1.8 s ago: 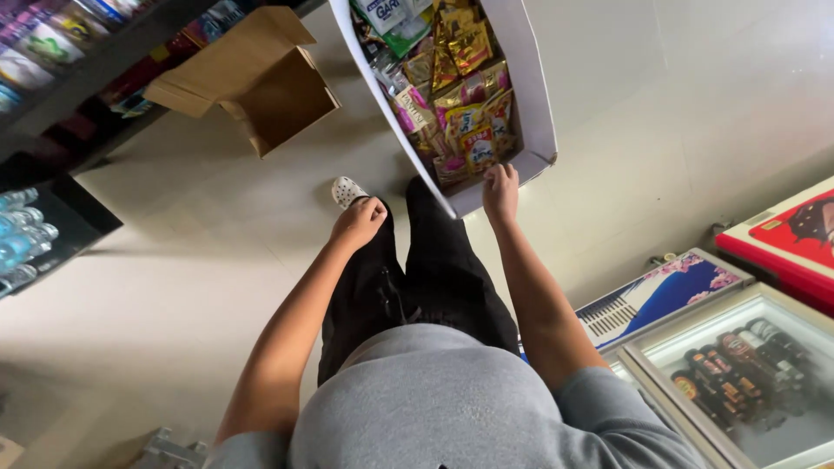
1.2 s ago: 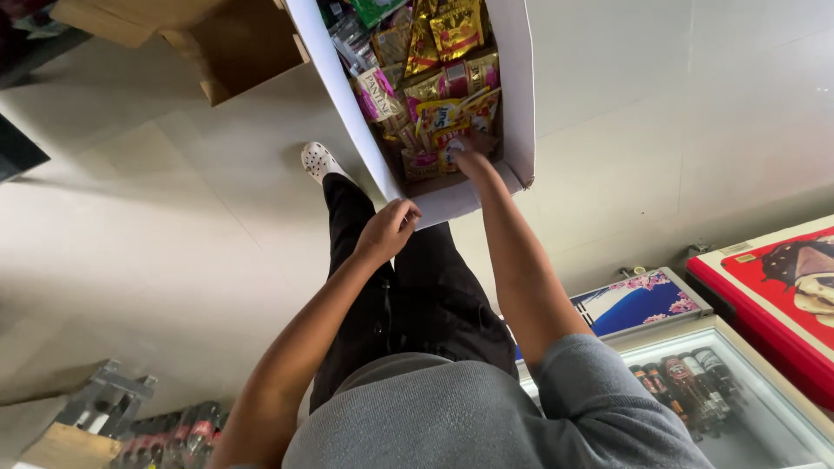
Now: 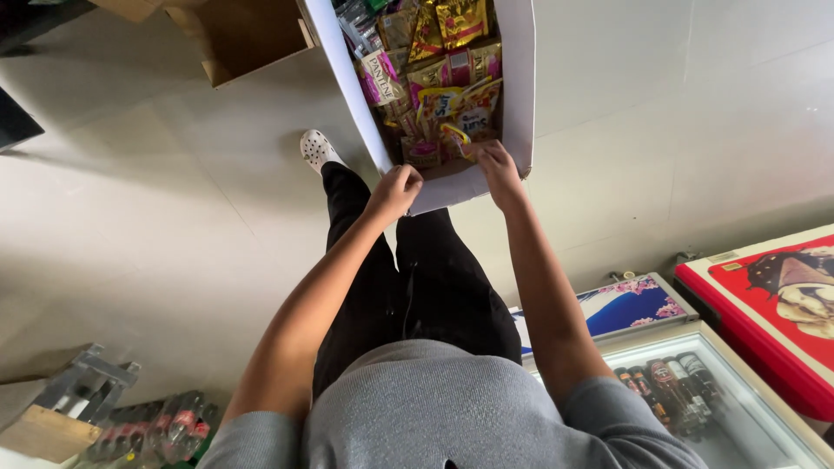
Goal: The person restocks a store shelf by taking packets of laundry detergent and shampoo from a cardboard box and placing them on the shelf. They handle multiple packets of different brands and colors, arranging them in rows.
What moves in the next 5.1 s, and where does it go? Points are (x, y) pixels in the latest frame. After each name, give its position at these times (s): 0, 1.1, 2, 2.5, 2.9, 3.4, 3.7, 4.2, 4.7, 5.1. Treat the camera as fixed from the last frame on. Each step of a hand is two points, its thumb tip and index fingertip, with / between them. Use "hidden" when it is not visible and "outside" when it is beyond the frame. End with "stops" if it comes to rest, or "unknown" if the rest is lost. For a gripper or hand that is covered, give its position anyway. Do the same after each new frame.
bunch of yellow Surf detergent packets: (459, 138) outside outside outside outside outside outside outside outside outside
yellow Surf detergent packet: hidden (435, 251) (393, 291) (404, 271) (379, 333) (377, 284) (404, 263) hidden hidden hidden
left hand: (420, 182)/(415, 180) (309, 243)/(349, 173) (353, 264)/(338, 242) (353, 299)/(359, 267) (360, 236)/(362, 233) (317, 268)/(336, 258) (278, 274)/(264, 239) (356, 293)/(323, 283) (318, 251)/(315, 255) (331, 276)/(315, 280)
right hand: (480, 149)/(467, 146) (457, 251)/(455, 195) (404, 291)/(400, 249) (421, 273)/(423, 252) (384, 315)/(361, 289) (372, 264)/(381, 220) (403, 243)/(406, 205) (388, 278)/(388, 253) (368, 316)/(339, 328) (384, 264)/(363, 261)

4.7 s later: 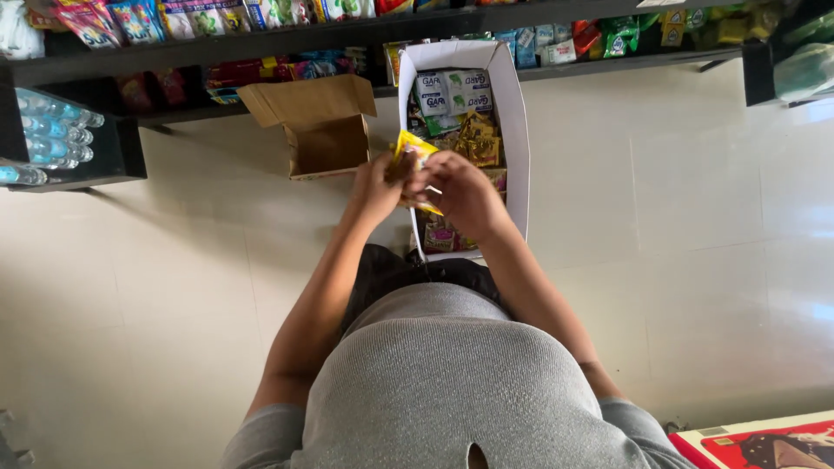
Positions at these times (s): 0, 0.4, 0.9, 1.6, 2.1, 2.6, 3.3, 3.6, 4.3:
bunch of yellow Surf detergent packets: (417, 167) (416, 178) (420, 196) (392, 211) (389, 241) (402, 217) (411, 212) (407, 218) (418, 225)
yellow Surf detergent packet: hidden hidden hidden (487, 194) (469, 202) (472, 179) (445, 175) (433, 175) hidden
left hand: (411, 156)/(402, 169) (418, 167)/(401, 179) (416, 192)/(405, 189) (395, 199)/(395, 194) (389, 226)/(389, 223) (404, 203)/(404, 199) (405, 187)/(412, 186) (408, 192)/(410, 188) (400, 205)/(420, 206)
right hand: (452, 160)/(435, 164) (447, 174)/(434, 172) (427, 207)/(425, 171) (442, 193)/(444, 184) (466, 200)/(460, 190) (482, 177)/(484, 160) (472, 161)/(469, 156) (457, 175)/(454, 165) (422, 166)/(417, 160)

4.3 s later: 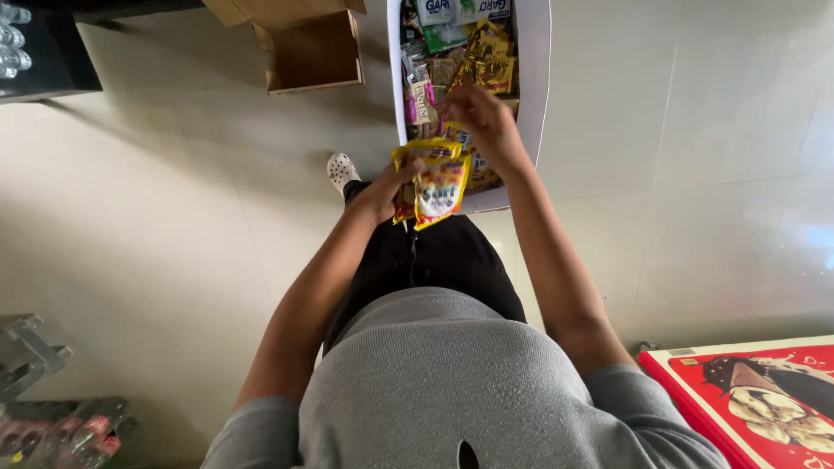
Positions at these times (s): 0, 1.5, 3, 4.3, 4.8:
bunch of yellow Surf detergent packets: (430, 182) (391, 162) (378, 174) (414, 186) (427, 176)
left hand: (413, 159)/(433, 158) (395, 150)/(397, 144) (376, 162)/(379, 154) (408, 176)/(405, 172) (416, 156)/(424, 153)
right hand: (446, 116)/(441, 107) (437, 182)/(433, 177) (453, 181)/(459, 168) (460, 141)/(465, 141) (467, 173)/(447, 145)

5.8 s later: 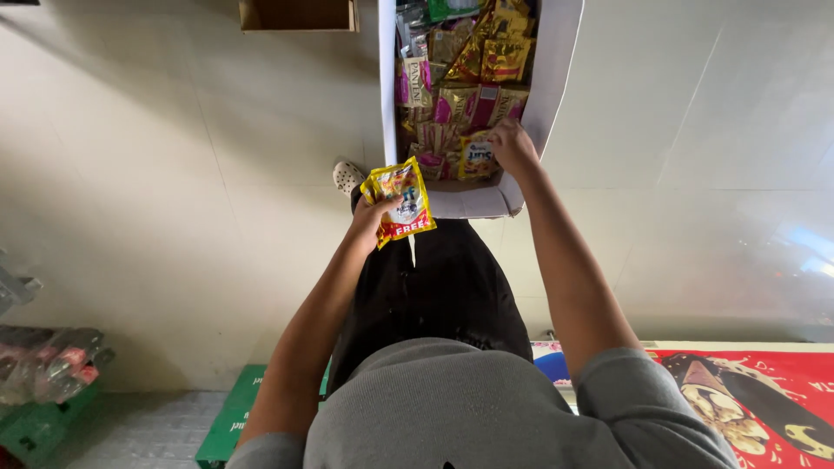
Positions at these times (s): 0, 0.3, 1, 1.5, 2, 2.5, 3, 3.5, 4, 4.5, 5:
bunch of yellow Surf detergent packets: (400, 202) (404, 180) (417, 194) (387, 218) (378, 215) (297, 251) (96, 309) outside outside outside outside
yellow Surf detergent packet: hidden hidden hidden (458, 171) (442, 172) (313, 240) (117, 304) outside outside hidden outside
left hand: (400, 197)/(395, 187) (401, 173)/(395, 164) (412, 188)/(409, 172) (389, 220)/(380, 205) (380, 214)/(370, 201) (297, 252)/(285, 230) (97, 310)/(101, 283) outside outside outside outside
right hand: (496, 138)/(488, 134) (501, 155)/(501, 155) (423, 150)/(420, 142) (461, 176)/(457, 169) (455, 178)/(466, 171) (336, 252)/(332, 206) (100, 272)/(114, 258) outside outside unknown

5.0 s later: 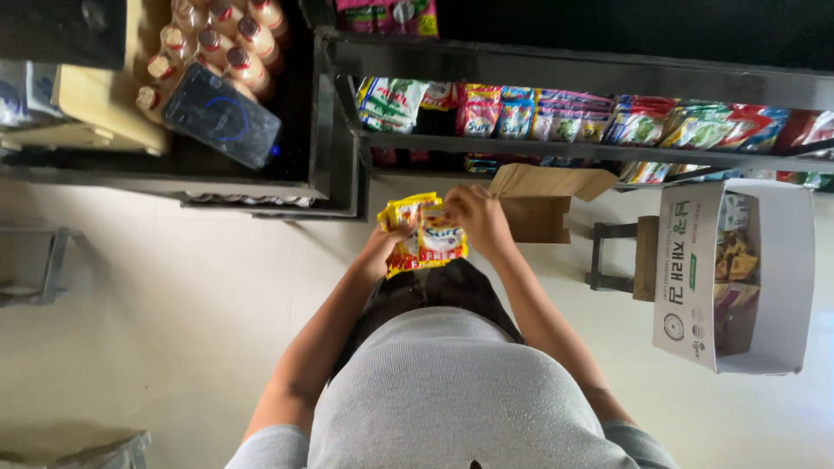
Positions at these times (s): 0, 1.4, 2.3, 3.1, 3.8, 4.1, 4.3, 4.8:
bunch of yellow Surf detergent packets: (409, 234) (409, 200) (401, 214) (399, 202) (400, 196) (412, 187) stops
yellow Surf detergent packet: (443, 234) (439, 101) (439, 101) hidden hidden hidden hidden hidden
yellow Surf detergent packet: hidden hidden (454, 164) (435, 93) (434, 100) (440, 96) stops
left hand: (413, 223)/(412, 216) (408, 187)/(402, 182) (402, 206)/(392, 201) (399, 195)/(392, 193) (400, 189)/(396, 188) (413, 178)/(408, 174) (423, 181)/(416, 177) (426, 189)/(416, 173)
right hand: (450, 206)/(452, 200) (422, 154)/(422, 148) (458, 173)/(460, 168) (430, 114)/(433, 106) (426, 116)/(430, 113) (423, 180)/(431, 174) (443, 178)/(448, 179) (455, 171)/(455, 170)

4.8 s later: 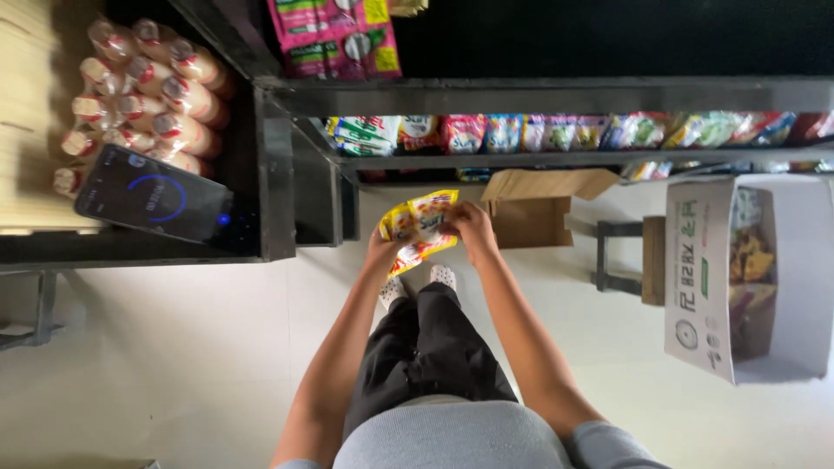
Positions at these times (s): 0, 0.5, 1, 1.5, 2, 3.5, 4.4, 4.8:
bunch of yellow Surf detergent packets: (405, 238) (371, 253) (378, 246) (387, 233) (390, 224) (377, 220) (393, 192) (356, 212)
yellow Surf detergent packet: (435, 220) (423, 130) (410, 132) (412, 130) (412, 130) hidden hidden hidden
yellow Surf detergent packet: hidden hidden hidden (402, 220) (419, 206) (405, 129) (405, 129) hidden
yellow Surf detergent packet: hidden hidden hidden hidden hidden hidden (424, 189) (408, 147)
left hand: (415, 237)/(403, 217) (375, 245)/(366, 237) (375, 232)/(372, 229) (395, 222)/(391, 209) (397, 218)/(388, 206) (379, 216)/(375, 206) (405, 196)/(399, 180) (365, 199)/(362, 192)
right hand: (447, 215)/(447, 213) (438, 129)/(440, 133) (405, 151)/(406, 145) (410, 214)/(413, 208) (431, 210)/(425, 201) (394, 207)/(400, 193) (428, 197)/(428, 189) (419, 139)/(420, 133)

